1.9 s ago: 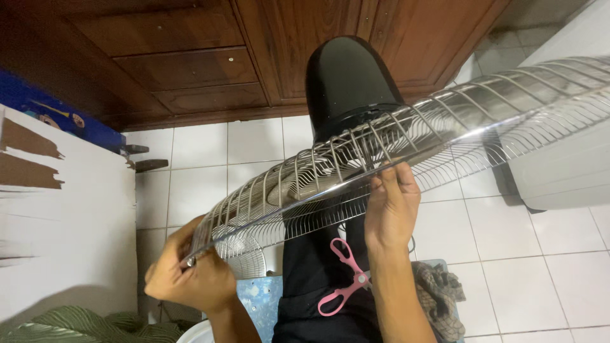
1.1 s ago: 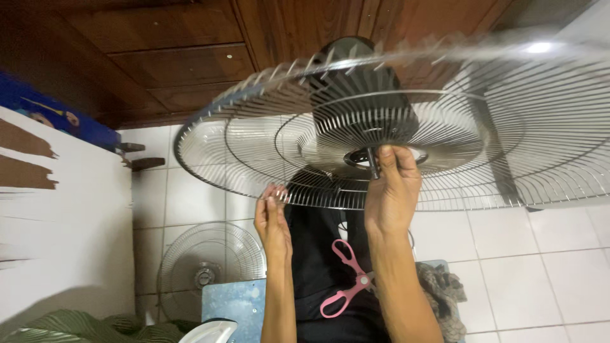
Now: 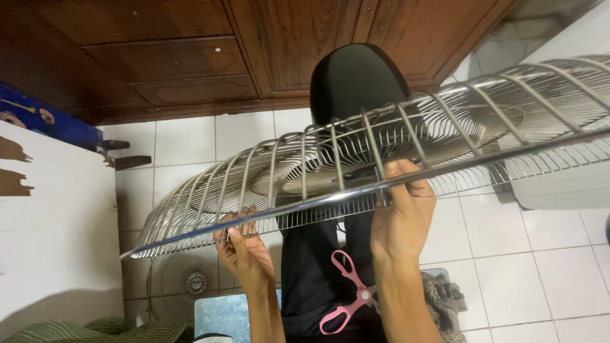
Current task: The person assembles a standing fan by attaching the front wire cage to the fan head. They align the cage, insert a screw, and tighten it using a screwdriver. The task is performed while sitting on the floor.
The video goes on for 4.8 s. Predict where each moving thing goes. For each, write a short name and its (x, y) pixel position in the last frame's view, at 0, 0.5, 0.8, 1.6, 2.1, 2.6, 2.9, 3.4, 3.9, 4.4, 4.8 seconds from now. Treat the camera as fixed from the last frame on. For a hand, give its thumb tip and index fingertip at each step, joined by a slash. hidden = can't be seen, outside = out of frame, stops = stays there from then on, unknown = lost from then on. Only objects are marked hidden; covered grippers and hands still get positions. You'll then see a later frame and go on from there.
chrome wire fan cage: (374, 170) (372, 170) (373, 172) (377, 160) (378, 160) (378, 156) (380, 160) (381, 150) (373, 147) (365, 156) (369, 156)
left hand: (231, 228)/(229, 220) (231, 231)/(229, 222) (224, 236)/(225, 226) (291, 211)/(301, 201) (275, 211)/(290, 204) (274, 208)/(289, 201) (272, 209)/(286, 203) (271, 209)/(285, 201) (257, 203)/(274, 194) (251, 208)/(269, 198) (252, 208)/(269, 197)
right hand: (391, 168)/(396, 162) (393, 167)/(395, 166) (396, 168)/(396, 166) (385, 159)/(390, 155) (392, 161)/(395, 156) (393, 158)/(395, 155) (401, 166)/(398, 158) (378, 255)/(386, 245) (333, 285)/(333, 274) (283, 319)/(277, 307) (269, 298)/(262, 285)

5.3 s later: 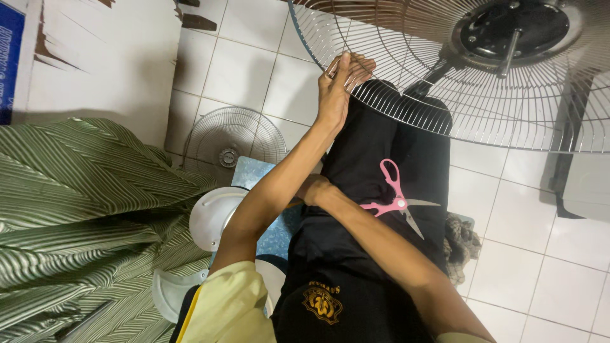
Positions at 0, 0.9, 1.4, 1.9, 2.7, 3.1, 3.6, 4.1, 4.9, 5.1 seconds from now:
chrome wire fan cage: (511, 34) (513, 40) (515, 47) (507, 44) (497, 56) (498, 58) (498, 57) (498, 58) (500, 57) (503, 56)
orange and white screwdriver: hidden (333, 206) (434, 258) (381, 259) (574, 123) (563, 122) (556, 123) (571, 117) (562, 126) (568, 122)
left hand: (344, 55)/(361, 59) (349, 55)/(363, 60) (357, 66)/(370, 68) (356, 66)/(369, 70) (354, 69)/(368, 73) (355, 67)/(370, 73) (355, 67)/(370, 72) (355, 70)/(369, 75) (357, 76)/(370, 80) (358, 77)/(372, 80)
right hand: (298, 198)/(293, 187) (366, 208)/(364, 204) (454, 229)/(439, 237) (375, 278)/(383, 249) (552, 162)/(590, 139) (542, 156)/(574, 139) (546, 155)/(555, 139) (565, 158)/(572, 140) (558, 191)/(552, 157) (546, 180)/(573, 166)

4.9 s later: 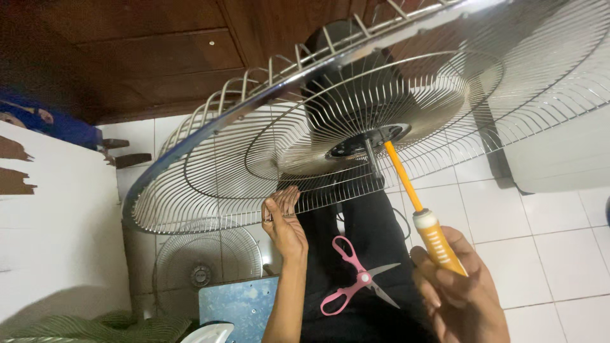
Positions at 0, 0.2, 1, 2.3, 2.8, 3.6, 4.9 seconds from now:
chrome wire fan cage: (367, 137) (368, 136) (365, 130) (370, 130) (366, 127) (367, 126) (353, 108)
orange and white screwdriver: (419, 209) (421, 205) (432, 196) (410, 201) (413, 193) (415, 196) (404, 191)
small metal screw: (382, 131) (383, 130) (377, 125) (380, 122) (376, 118) (376, 120) (369, 117)
left hand: (268, 200)/(282, 193) (269, 200)/(283, 192) (268, 199)/(282, 193) (270, 197)/(284, 190) (270, 196)/(282, 189) (268, 194)/(280, 188) (269, 185)/(278, 181)
right hand: (442, 266)/(430, 228) (432, 257)/(445, 233) (458, 248)/(476, 239) (413, 267)/(443, 253) (449, 237)/(441, 241) (434, 252)/(449, 243) (442, 241)/(422, 237)

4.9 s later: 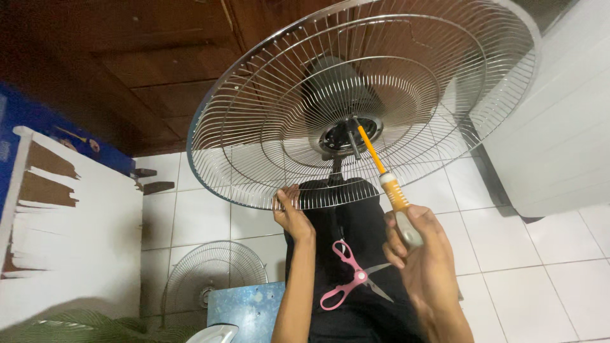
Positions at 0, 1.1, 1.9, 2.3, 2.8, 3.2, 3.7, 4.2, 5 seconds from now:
left hand: (280, 192)/(287, 190) (294, 199)/(296, 195) (294, 197)/(296, 193) (294, 197)/(297, 193) (294, 198)/(296, 194) (294, 197)/(296, 193) (293, 198)/(296, 194) (290, 201)/(292, 199) (289, 203)/(293, 199)
right hand: (414, 209)/(401, 211) (418, 209)/(388, 214) (420, 216)/(391, 215) (416, 217)/(391, 221) (419, 220)/(395, 216) (410, 225)/(405, 217) (405, 224)/(388, 221) (431, 216)/(388, 221) (412, 217)/(390, 217)

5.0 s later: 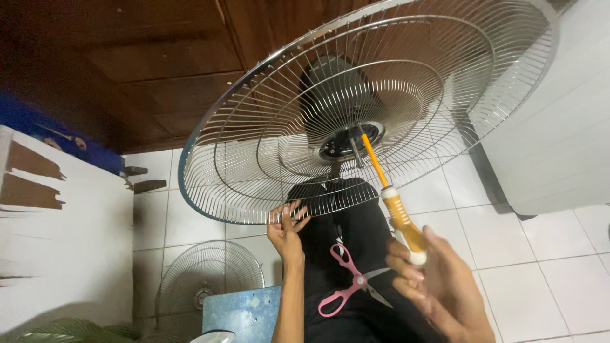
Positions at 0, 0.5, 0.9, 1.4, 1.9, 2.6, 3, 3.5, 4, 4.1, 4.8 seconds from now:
chrome wire fan cage: (352, 135) (353, 136) (351, 137) (353, 137) (355, 138) (354, 138) (353, 137) (354, 139) (355, 139) (355, 140) (359, 148)
orange and white screwdriver: (386, 187) (388, 189) (391, 186) (392, 186) (393, 186) (396, 185) (391, 187) (390, 189) (396, 188) (393, 188) (397, 199)
small metal screw: (359, 126) (361, 127) (359, 127) (361, 128) (361, 129) (361, 128) (360, 128) (361, 130) (361, 129) (361, 130) (365, 138)
right hand: (416, 232)/(391, 230) (430, 226)/(395, 230) (427, 224)/(397, 236) (418, 234)/(408, 231) (418, 233)/(409, 229) (427, 229)/(418, 224) (434, 230)/(396, 238) (422, 228)/(402, 238) (421, 232)/(417, 224) (408, 239)/(423, 229) (429, 231)/(401, 242)

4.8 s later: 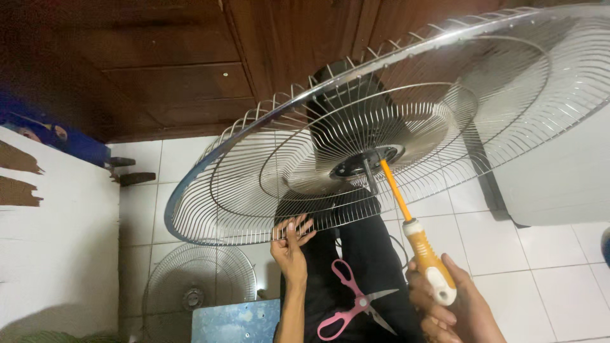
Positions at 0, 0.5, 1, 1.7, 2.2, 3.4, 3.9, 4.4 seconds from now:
chrome wire fan cage: (367, 155) (370, 168) (365, 179) (367, 185) (369, 180) (357, 145) (356, 143) (354, 141)
orange and white screwdriver: (409, 220) (407, 235) (408, 242) (412, 245) (417, 246) (396, 219) stops
small metal screw: (377, 151) (381, 165) hidden hidden hidden (367, 148) stops
right hand: (443, 258)/(412, 267) (413, 280)/(418, 266) (439, 276)/(414, 272) (429, 295)/(410, 273) (443, 279)/(419, 273) (424, 277)/(416, 267) (436, 270)/(395, 270) (423, 274)/(416, 269)

